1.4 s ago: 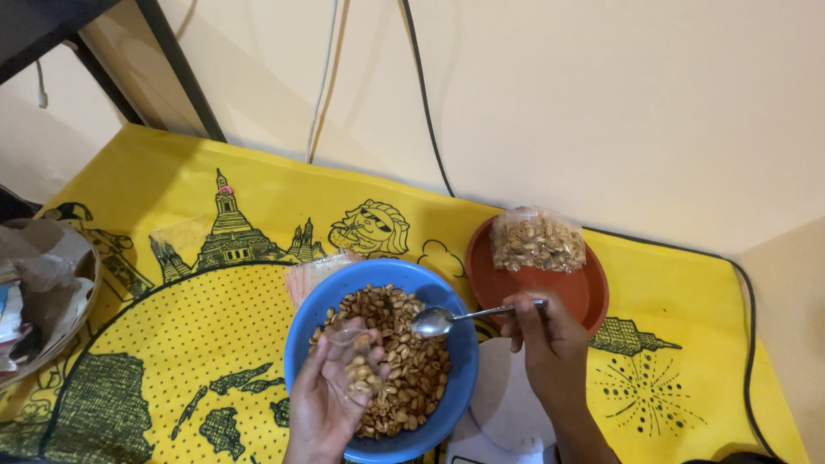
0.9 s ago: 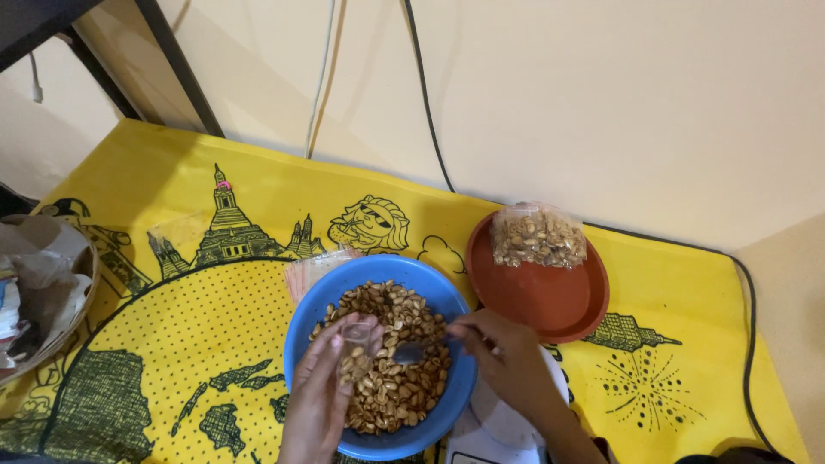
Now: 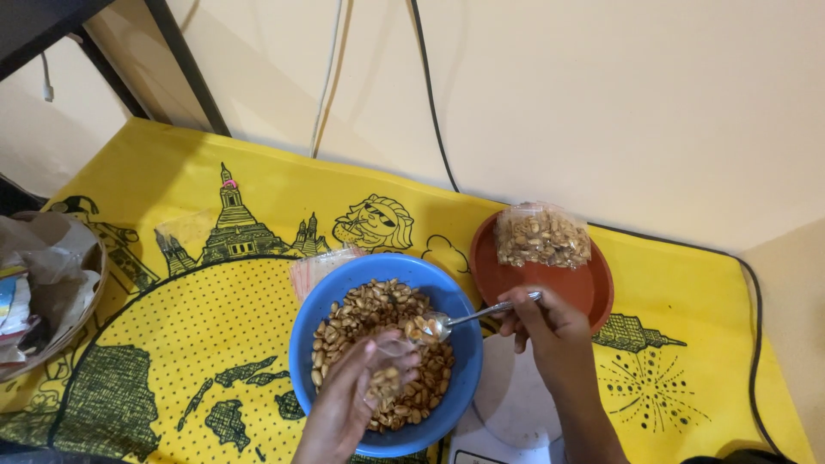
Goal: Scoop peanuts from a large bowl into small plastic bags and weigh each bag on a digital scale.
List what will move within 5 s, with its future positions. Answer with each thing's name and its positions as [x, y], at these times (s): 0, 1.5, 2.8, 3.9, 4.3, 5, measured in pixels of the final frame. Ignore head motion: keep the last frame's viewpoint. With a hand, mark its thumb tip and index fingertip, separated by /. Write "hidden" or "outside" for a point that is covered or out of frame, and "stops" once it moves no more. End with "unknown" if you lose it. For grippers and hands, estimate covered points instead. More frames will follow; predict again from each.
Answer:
metal spoon: [473, 316] [454, 310] [446, 318] [429, 339] [411, 361] [451, 322]
small clear plastic bag of peanuts: [385, 370] [365, 368] [388, 368] [347, 349] [345, 347] [385, 368]
left hand: [372, 344]/[402, 334] [351, 339]/[378, 327] [377, 340]/[402, 333] [328, 327]/[350, 309] [327, 325]/[345, 308] [379, 342]/[398, 332]
right hand: [517, 296]/[500, 303] [495, 302]/[482, 303] [491, 305]/[478, 306] [457, 322]/[450, 327] [430, 339]/[423, 346] [502, 310]/[491, 310]

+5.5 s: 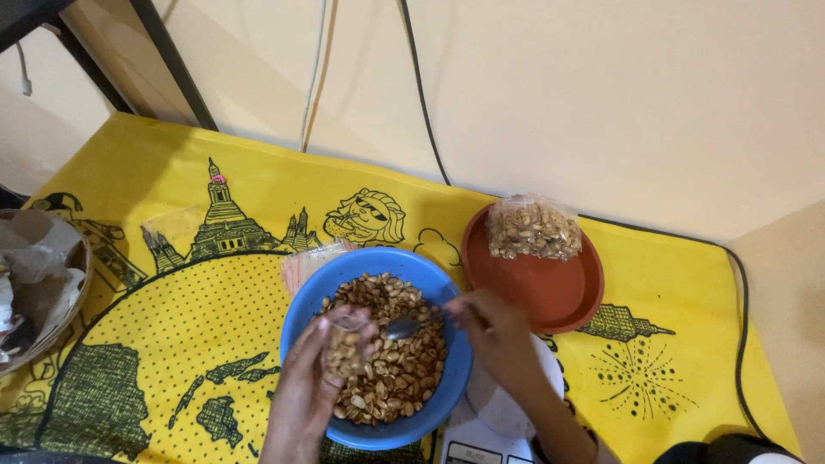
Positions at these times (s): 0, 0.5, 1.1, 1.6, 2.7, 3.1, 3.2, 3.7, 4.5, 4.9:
metal spoon: [425, 320] [405, 346] [438, 312] [438, 326] [609, 350] [605, 395] [606, 397] [616, 403] [605, 400] [605, 400]
small clear plastic bag of peanuts: [344, 347] [329, 341] [380, 359] [384, 364] [486, 401] [501, 387] [505, 383] [524, 367] stops
left hand: [327, 326]/[350, 309] [311, 320]/[329, 304] [369, 334]/[390, 326] [373, 336]/[399, 331] [510, 401]/[518, 390] [508, 376]/[539, 342] [521, 365]/[540, 336] [522, 355]/[533, 333] [520, 387]/[527, 358] [518, 384]/[525, 356]
right hand: [462, 304]/[451, 306] [429, 314]/[417, 328] [481, 298]/[464, 300] [483, 313]/[470, 316] [675, 357]/[656, 360] [659, 403]/[634, 402] [663, 406]/[637, 406] [675, 411]/[649, 410] [659, 404]/[634, 406] [657, 405]/[637, 405]

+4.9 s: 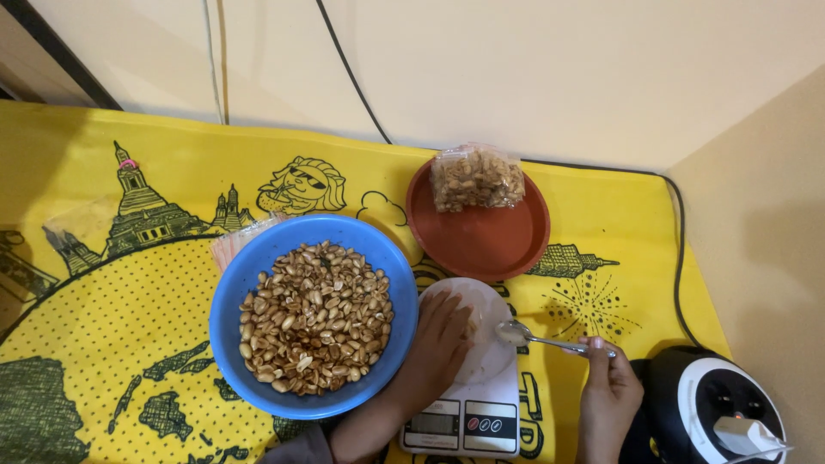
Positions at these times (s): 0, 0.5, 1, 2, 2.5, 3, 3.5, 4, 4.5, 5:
metal spoon: [552, 342] [539, 340] [517, 338] [535, 339] [481, 326] [553, 331] [541, 344] [517, 339] [524, 340] [541, 340]
right hand: [598, 339]/[581, 342] [582, 340]/[568, 338] [558, 335]/[541, 335] [578, 339]/[561, 341] [530, 335]/[515, 331] [595, 341]/[584, 334] [584, 347]/[575, 344] [554, 342]/[541, 337] [564, 337]/[549, 338] [581, 342]/[569, 339]

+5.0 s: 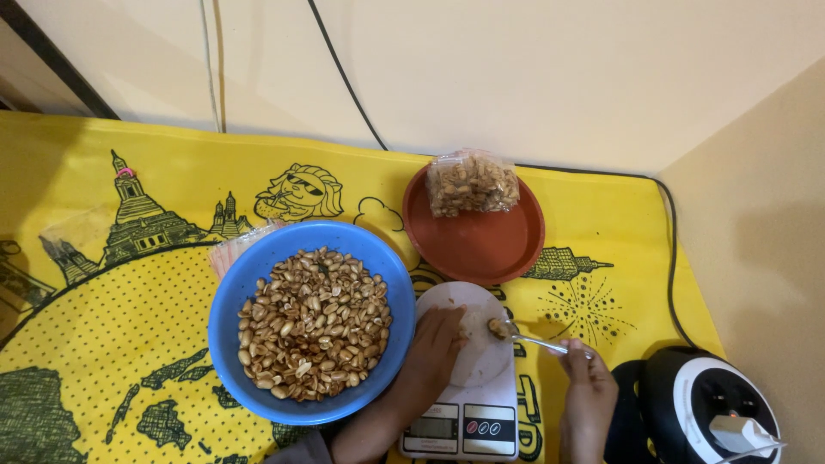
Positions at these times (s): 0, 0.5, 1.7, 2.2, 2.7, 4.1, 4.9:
metal spoon: [536, 342] [449, 322] [539, 347] [509, 342] [512, 340] [554, 342] [540, 351]
right hand: [576, 342]/[563, 340] [496, 345]/[489, 332] [583, 350]/[573, 345] [549, 342]/[532, 341] [555, 338]/[538, 339] [593, 353]/[586, 344] [583, 352]/[571, 348]

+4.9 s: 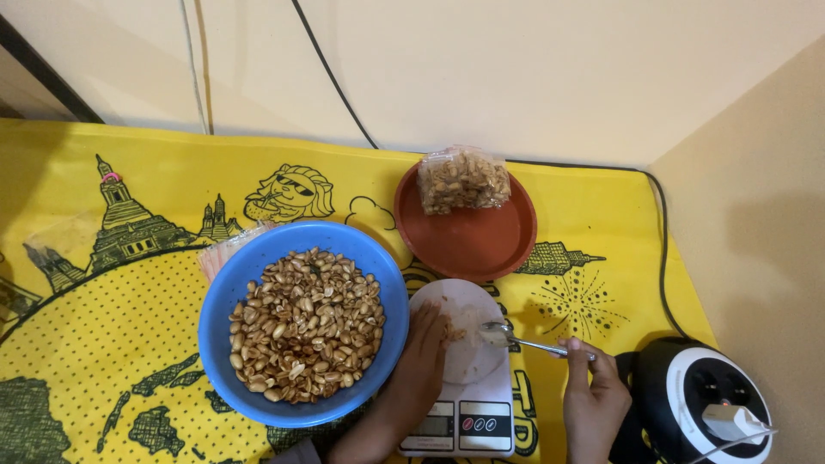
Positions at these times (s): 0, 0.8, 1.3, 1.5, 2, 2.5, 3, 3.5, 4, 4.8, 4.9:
metal spoon: [534, 344] [503, 339] [523, 337] [519, 338] [506, 341] [521, 343] [549, 334] [476, 316] [550, 347] [534, 342] [528, 342]
right hand: [576, 344]/[565, 341] [541, 330]/[524, 334] [561, 333]/[547, 333] [557, 339]/[546, 334] [549, 332]/[532, 338] [563, 337]/[550, 339] [592, 332]/[577, 331] [515, 342]/[510, 334] [595, 348]/[585, 343] [574, 342]/[566, 337] [564, 342]/[557, 335]

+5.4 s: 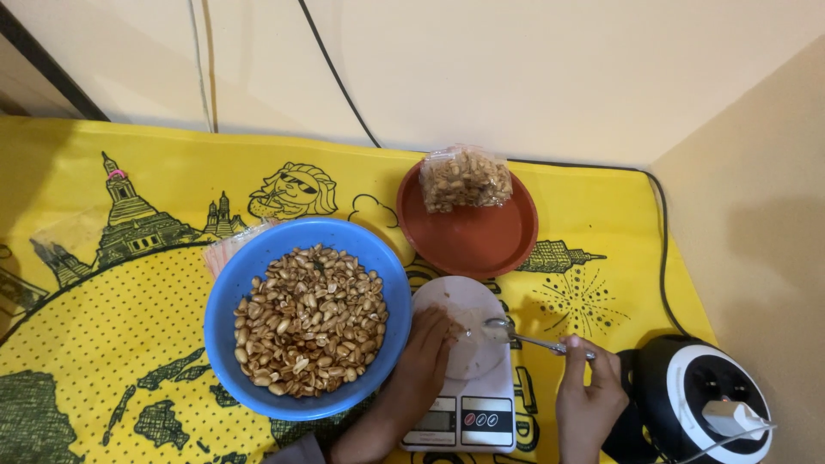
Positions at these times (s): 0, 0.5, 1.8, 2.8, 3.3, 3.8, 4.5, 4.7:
metal spoon: [536, 342] [501, 337] [459, 320] [535, 340] [502, 331] [518, 334] [449, 306] [515, 302]
right hand: [576, 342]/[568, 336] [538, 333]/[523, 331] [509, 338]/[501, 326] [574, 335]/[564, 331] [541, 324]/[525, 323] [558, 330]/[545, 330] [489, 324]/[484, 310] [558, 320]/[553, 309]

